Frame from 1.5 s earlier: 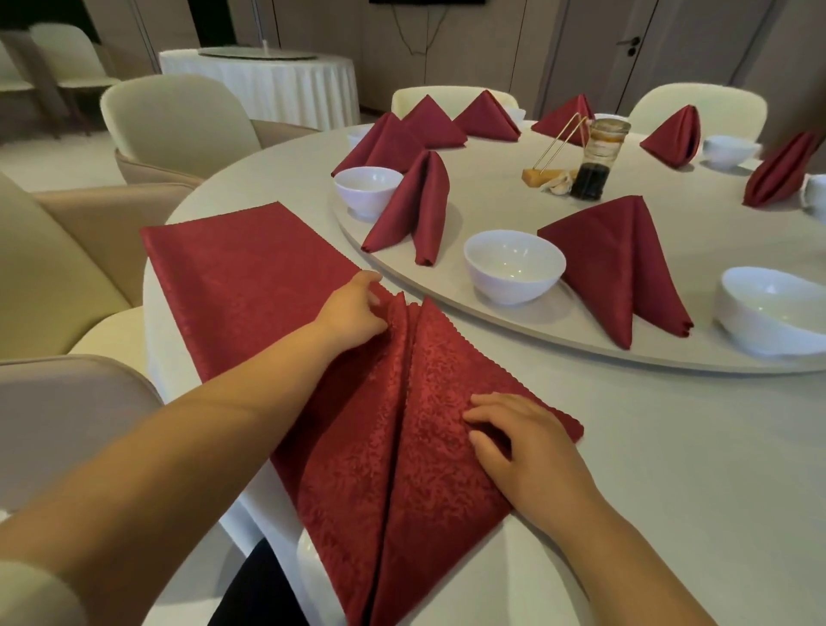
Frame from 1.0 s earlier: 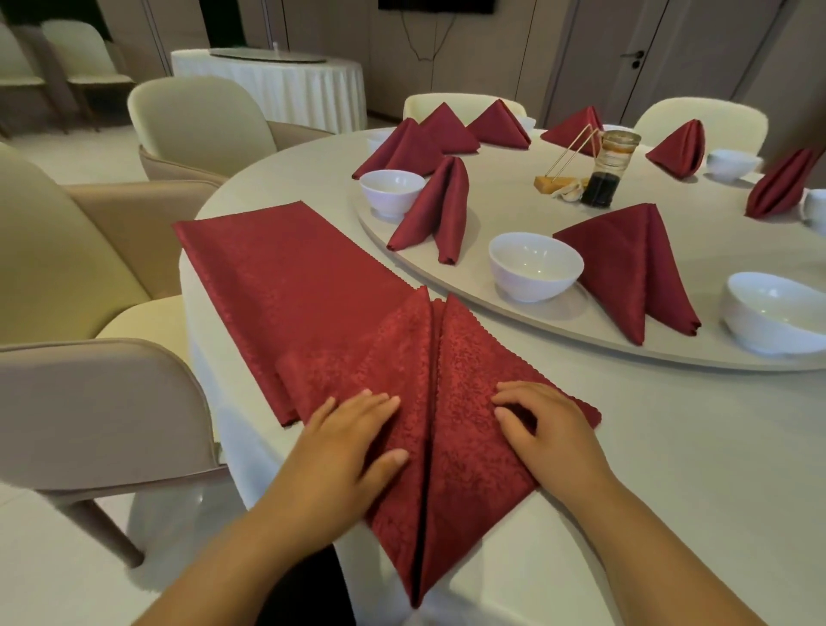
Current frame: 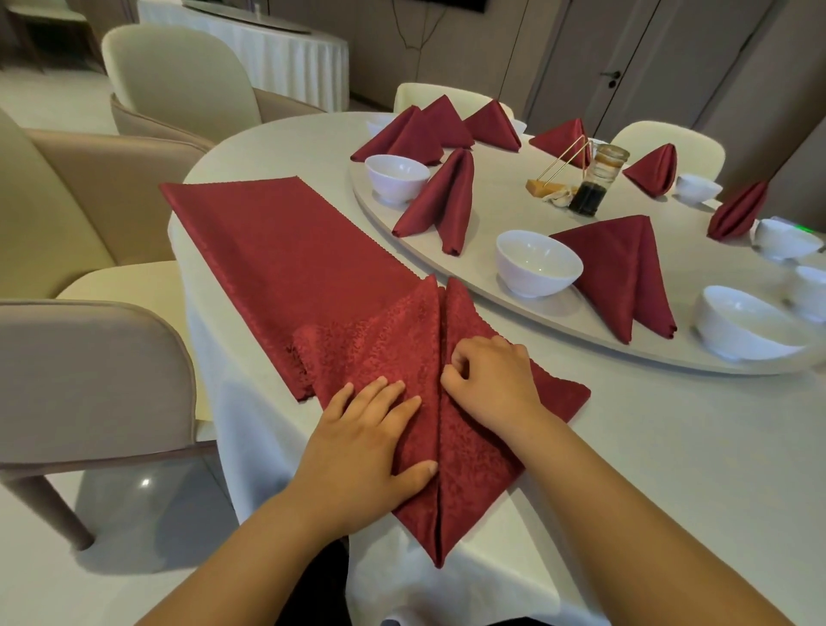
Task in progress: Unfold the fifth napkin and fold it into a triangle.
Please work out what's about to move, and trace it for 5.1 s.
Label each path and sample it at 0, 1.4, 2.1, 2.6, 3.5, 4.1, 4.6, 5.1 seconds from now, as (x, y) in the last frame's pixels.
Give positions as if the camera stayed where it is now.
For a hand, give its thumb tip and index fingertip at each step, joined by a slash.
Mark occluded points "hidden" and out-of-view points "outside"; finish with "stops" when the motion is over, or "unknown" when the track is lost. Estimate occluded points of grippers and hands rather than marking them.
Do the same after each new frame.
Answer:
red cloth napkin: (436, 403) (446, 402) (445, 401) (450, 409) (483, 407) (483, 447) (436, 409) (421, 392)
left hand: (430, 460)/(410, 421) (459, 498)/(457, 453) (442, 450)/(405, 380) (386, 406)/(384, 377) (445, 446)/(483, 426) (480, 334)/(494, 335) (425, 331)/(427, 324) (389, 317)/(389, 300)
right hand: (444, 358)/(456, 373) (463, 455)/(447, 422) (449, 461)/(427, 445) (468, 467)/(451, 389) (534, 438)/(498, 440) (535, 335)/(543, 351) (470, 333)/(479, 338) (487, 330)/(486, 322)

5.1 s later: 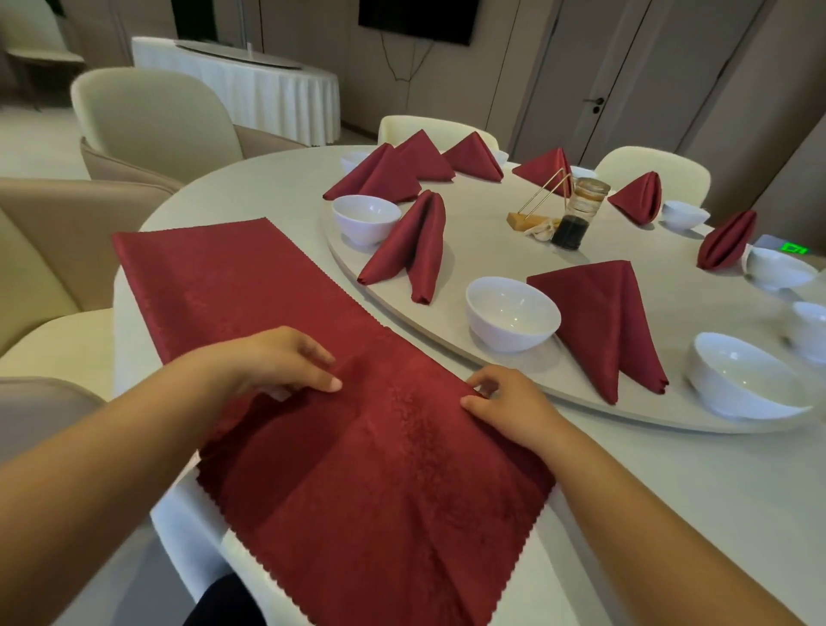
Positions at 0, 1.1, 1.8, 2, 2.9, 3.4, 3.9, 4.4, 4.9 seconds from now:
red cloth napkin: (381, 471) (393, 495) (401, 511) (404, 514) (411, 559) stops
left hand: (342, 386)/(344, 364) (217, 462)/(230, 465) (210, 491)/(228, 491) (210, 488)/(233, 492) (480, 577)/(456, 457) outside/(453, 471) (479, 603)/(426, 508) (461, 577)/(423, 528) (406, 535)/(392, 483)
right hand: (457, 393)/(457, 382) (540, 456)/(532, 460) (543, 465)/(543, 482) (545, 464)/(544, 476) (560, 473)/(542, 477) (567, 483)/(553, 475) (449, 470)/(432, 423) (534, 478)/(534, 423) (402, 490)/(392, 434)

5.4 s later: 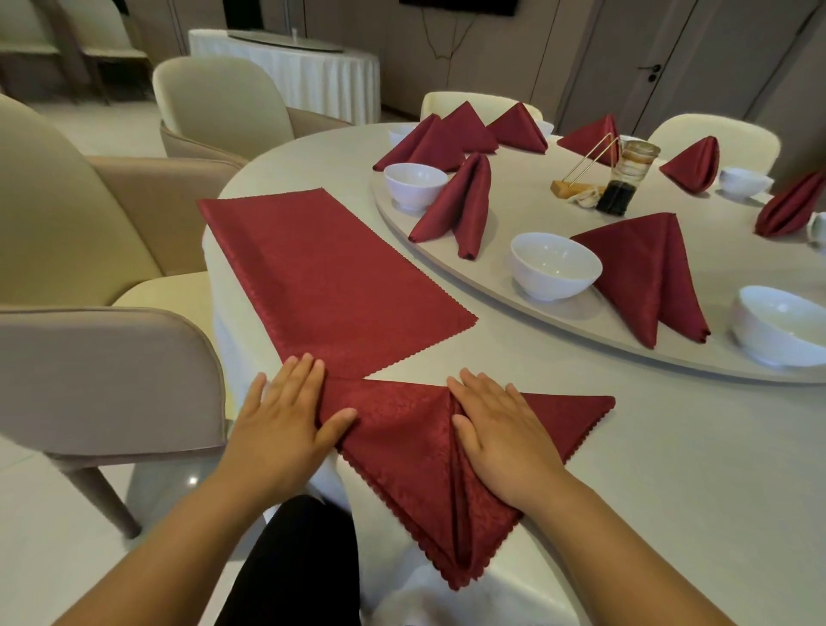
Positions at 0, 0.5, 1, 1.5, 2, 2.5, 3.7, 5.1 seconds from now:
red cloth napkin: (439, 452) (456, 469) (462, 394) (469, 368) (461, 413) (459, 405) (519, 416) (542, 436)
left hand: (349, 421)/(325, 343) (397, 397)/(408, 375) (411, 348)/(399, 344) (408, 375)/(399, 376) (441, 423)/(425, 421) (329, 388)/(333, 390) (501, 315)/(506, 323) (608, 446)/(569, 423)
right hand: (453, 402)/(440, 357) (493, 416)/(478, 376) (521, 335)/(512, 331) (535, 426)/(522, 413) (460, 424)/(441, 362) (477, 429)/(436, 374) (549, 389)/(533, 355) (639, 431)/(613, 394)

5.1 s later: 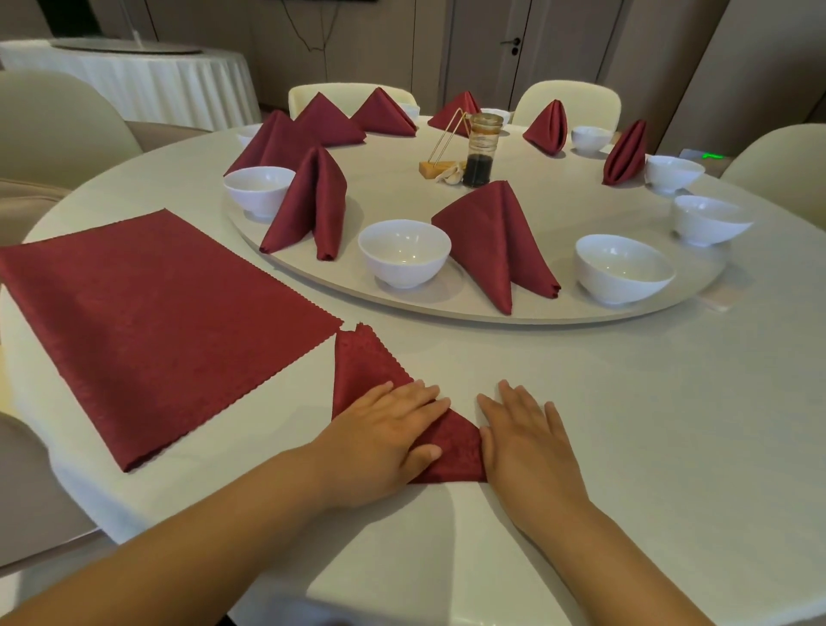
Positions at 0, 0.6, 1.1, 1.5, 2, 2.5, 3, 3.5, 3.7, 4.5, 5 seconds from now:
red cloth napkin: (407, 432) (394, 429) (384, 427) (391, 427) (391, 425) (425, 402) (476, 341) (486, 334) (486, 331) (491, 334) (496, 337)
left hand: (456, 430)/(439, 409) (357, 370)/(377, 324) (361, 365)/(376, 324) (371, 357)/(377, 324) (372, 346)/(370, 345) (391, 400)/(396, 364) (451, 315)/(451, 298) (446, 306)/(449, 277) (445, 311)/(447, 287) (386, 286)/(395, 283) (433, 305)/(450, 286)
right hand: (490, 404)/(475, 369) (471, 389)/(468, 338) (376, 427)/(396, 358) (447, 488)/(471, 380) (372, 482)/(363, 458) (431, 374)/(416, 382) (476, 318)/(488, 281) (516, 320)/(518, 303) (511, 320)/(516, 307) (525, 316)/(522, 313) (528, 316)/(525, 313)

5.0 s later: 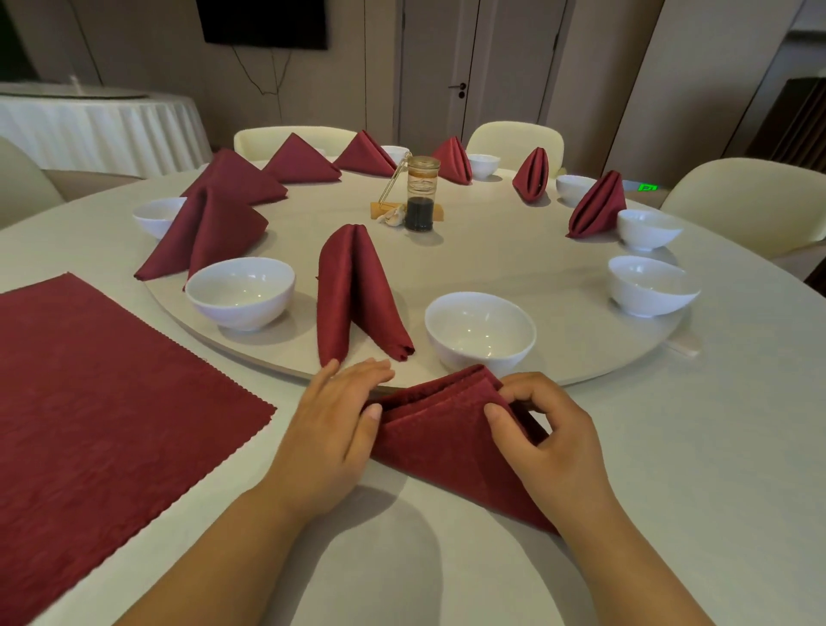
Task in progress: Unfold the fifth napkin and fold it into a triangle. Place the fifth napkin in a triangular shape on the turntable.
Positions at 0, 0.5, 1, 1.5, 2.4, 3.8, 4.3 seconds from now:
red cloth napkin: (454, 439) (457, 438) (456, 439) (478, 386) (406, 299) (413, 304) (416, 307)
round turntable: (416, 262) (411, 261) (407, 261) (390, 254) stops
left hand: (377, 392)/(398, 365) (349, 398)/(358, 388) (360, 399)/(364, 390) (330, 400)/(332, 400) (356, 379)/(352, 346) (360, 386)/(355, 349) (357, 390)/(354, 352)
right hand: (491, 410)/(488, 404) (487, 410)/(481, 407) (482, 406)/(473, 404) (501, 340)/(507, 344) (402, 268)/(421, 256) (466, 323)/(468, 319) (471, 351)/(485, 318)

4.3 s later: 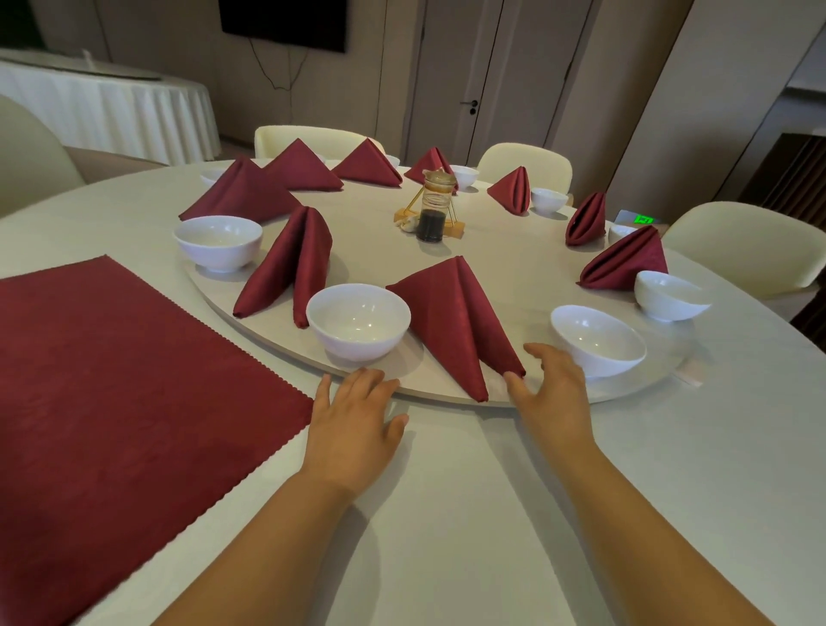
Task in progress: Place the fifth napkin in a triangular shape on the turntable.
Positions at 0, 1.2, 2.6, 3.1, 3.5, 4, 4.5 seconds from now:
red cloth napkin: (116, 413) (179, 486) (366, 517) (135, 417) outside (225, 485) (286, 515)
left hand: (406, 395)/(400, 358) (336, 591)/(324, 615) (124, 386)/(110, 413) unknown
right hand: (508, 367)/(522, 337) (430, 460)/(419, 458) (566, 441)/(560, 456) unknown

